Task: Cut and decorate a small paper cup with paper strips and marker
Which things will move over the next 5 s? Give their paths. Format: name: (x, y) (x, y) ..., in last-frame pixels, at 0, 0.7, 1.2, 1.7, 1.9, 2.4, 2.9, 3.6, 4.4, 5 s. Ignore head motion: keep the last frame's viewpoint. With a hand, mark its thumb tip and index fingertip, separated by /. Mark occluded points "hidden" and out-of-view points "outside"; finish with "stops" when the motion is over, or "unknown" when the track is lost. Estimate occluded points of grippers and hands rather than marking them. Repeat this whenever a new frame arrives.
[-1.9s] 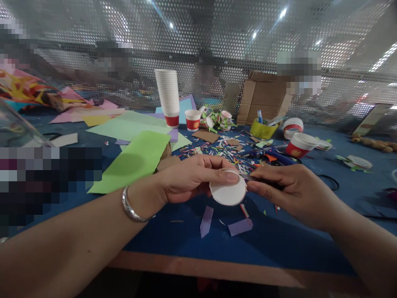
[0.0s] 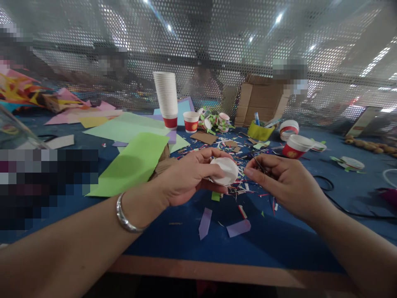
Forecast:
small round white paper cup piece: (223, 171) (228, 181) (233, 184) (233, 176) (232, 172) (229, 175) (231, 172) (224, 167) stops
small dark-handled scissors: (261, 168) (256, 176) (260, 175) (265, 167) (264, 162) (259, 168) (259, 170) (250, 162) (245, 169) (247, 170)
left hand: (230, 174)/(230, 159) (244, 182)/(235, 168) (248, 210)/(242, 171) (247, 194)/(239, 164) (247, 184)/(237, 160) (240, 195)/(236, 162) (243, 194)/(238, 160) (231, 180)/(233, 154) stops
right hand: (243, 170)/(246, 177) (239, 176)/(241, 185) (245, 175)/(246, 184) (246, 167)/(247, 176) (246, 165)/(246, 173) (241, 168)/(242, 176) (241, 170)/(244, 181) (245, 164)/(244, 177) (238, 173)/(242, 188) (241, 173)/(241, 188)

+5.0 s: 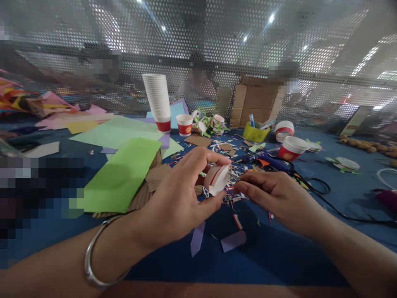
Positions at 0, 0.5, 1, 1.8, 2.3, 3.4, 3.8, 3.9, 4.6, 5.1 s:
small round white paper cup piece: (217, 180) (215, 175) (214, 173) (221, 189) (219, 194) (217, 187) (218, 188) (219, 189) stops
small dark-handled scissors: (241, 179) (240, 178) (241, 179) (251, 181) (251, 182) (243, 182) (243, 184) stops
left hand: (223, 191)/(227, 166) (235, 194)/(217, 163) (230, 191)/(215, 158) (235, 202)/(226, 176) (233, 191)/(226, 179) (231, 185)/(221, 173) (232, 186)/(221, 176) (233, 188)/(221, 179) (235, 190)/(221, 182) (233, 194)/(219, 181)
right hand: (234, 183)/(236, 198) (236, 182)/(244, 201) (238, 181)/(245, 199) (232, 189)/(237, 196) (231, 187)/(238, 197) (232, 187)/(234, 196) (232, 189)/(233, 195) (233, 190)/(235, 197) (234, 190)/(246, 204) (232, 192)/(239, 203)

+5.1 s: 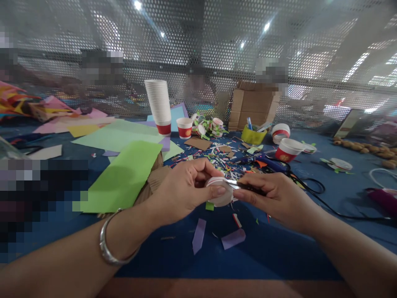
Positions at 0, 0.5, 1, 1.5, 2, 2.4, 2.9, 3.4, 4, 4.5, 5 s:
small round white paper cup piece: (220, 191) (219, 195) (218, 195) (220, 197) (219, 196) (218, 197) (213, 188) (212, 182) (218, 190) (221, 193) (224, 198)
left hand: (232, 193)/(220, 181) (236, 194)/(222, 185) (237, 194)/(221, 184) (238, 195)/(222, 186) (236, 196)/(221, 186) (233, 195)/(222, 187) (228, 180)/(219, 177) (220, 172)/(214, 161) (228, 181)/(220, 160) (233, 182)/(224, 164) (241, 184)/(228, 164)
right hand: (232, 191)/(238, 202) (232, 191)/(239, 205) (230, 191)/(240, 207) (230, 193)/(247, 209) (229, 192)/(241, 208) (229, 192)/(240, 207) (229, 188)/(243, 202) (232, 187)/(239, 199) (230, 190)/(236, 203) (234, 193)/(241, 205) (238, 196)/(245, 206)

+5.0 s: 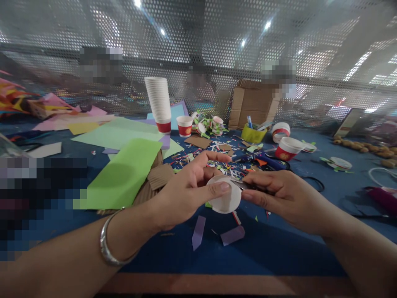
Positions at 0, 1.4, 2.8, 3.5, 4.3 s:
small round white paper cup piece: (224, 195) (226, 197) (209, 169) (203, 165) (206, 168)
small dark-handled scissors: (247, 185) (250, 185) (244, 175) (249, 180) (237, 197)
left hand: (241, 180)/(228, 161) (239, 187)/(224, 180) (222, 169)/(213, 158) (210, 162)/(205, 155) (211, 166)/(209, 158)
right hand: (238, 193)/(244, 203) (241, 192)/(246, 205) (236, 180)/(247, 193) (235, 183)/(245, 191) (236, 201)/(235, 197)

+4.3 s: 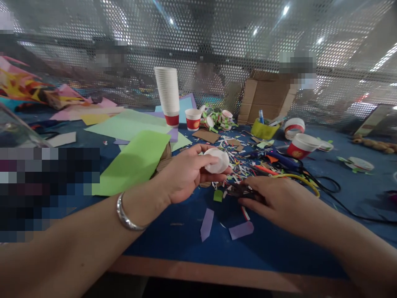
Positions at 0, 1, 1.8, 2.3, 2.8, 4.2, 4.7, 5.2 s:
small round white paper cup piece: (216, 161) (227, 171) (230, 180) (230, 182) (228, 179) (242, 171) (239, 181) (242, 178)
small dark-handled scissors: (245, 192) hidden hidden hidden hidden (265, 206) stops
left hand: (221, 159)/(219, 151) (226, 153)/(241, 157) (243, 153)/(240, 174) (243, 153)/(242, 179) (236, 155)/(239, 172) (235, 172)/(235, 173) (247, 186)/(247, 172) (252, 199)/(242, 165)
right hand: (244, 196)/(243, 192) (244, 188)/(234, 181) (244, 192)/(238, 194) (244, 195)/(241, 200) (250, 191)/(245, 194) (250, 181)/(243, 174) (246, 202)/(233, 178) (243, 189)/(238, 169)

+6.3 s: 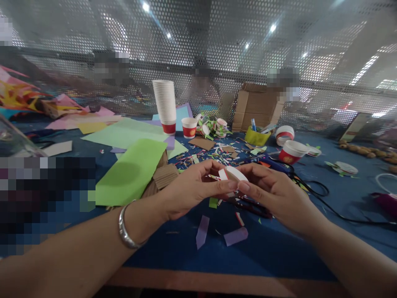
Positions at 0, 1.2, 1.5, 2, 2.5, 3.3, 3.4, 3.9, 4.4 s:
small round white paper cup piece: (233, 177) (229, 181) (227, 185) (229, 187) (228, 184) (235, 187) (235, 186) (238, 187) (235, 181)
left hand: (243, 183)/(231, 175) (237, 173)/(240, 180) (236, 171)/(235, 191) (237, 186)/(239, 194) (230, 191)/(241, 192) (234, 174)/(245, 188) (234, 171)/(248, 181) (237, 176)/(249, 183) (232, 169)/(239, 170)
right hand: (235, 183)/(230, 178) (232, 191)/(232, 177) (233, 192)/(231, 172) (233, 199)/(232, 177) (231, 200)/(231, 179) (234, 197)/(236, 176) (236, 194)/(237, 175) (240, 193)/(242, 177) (237, 190)/(235, 172)

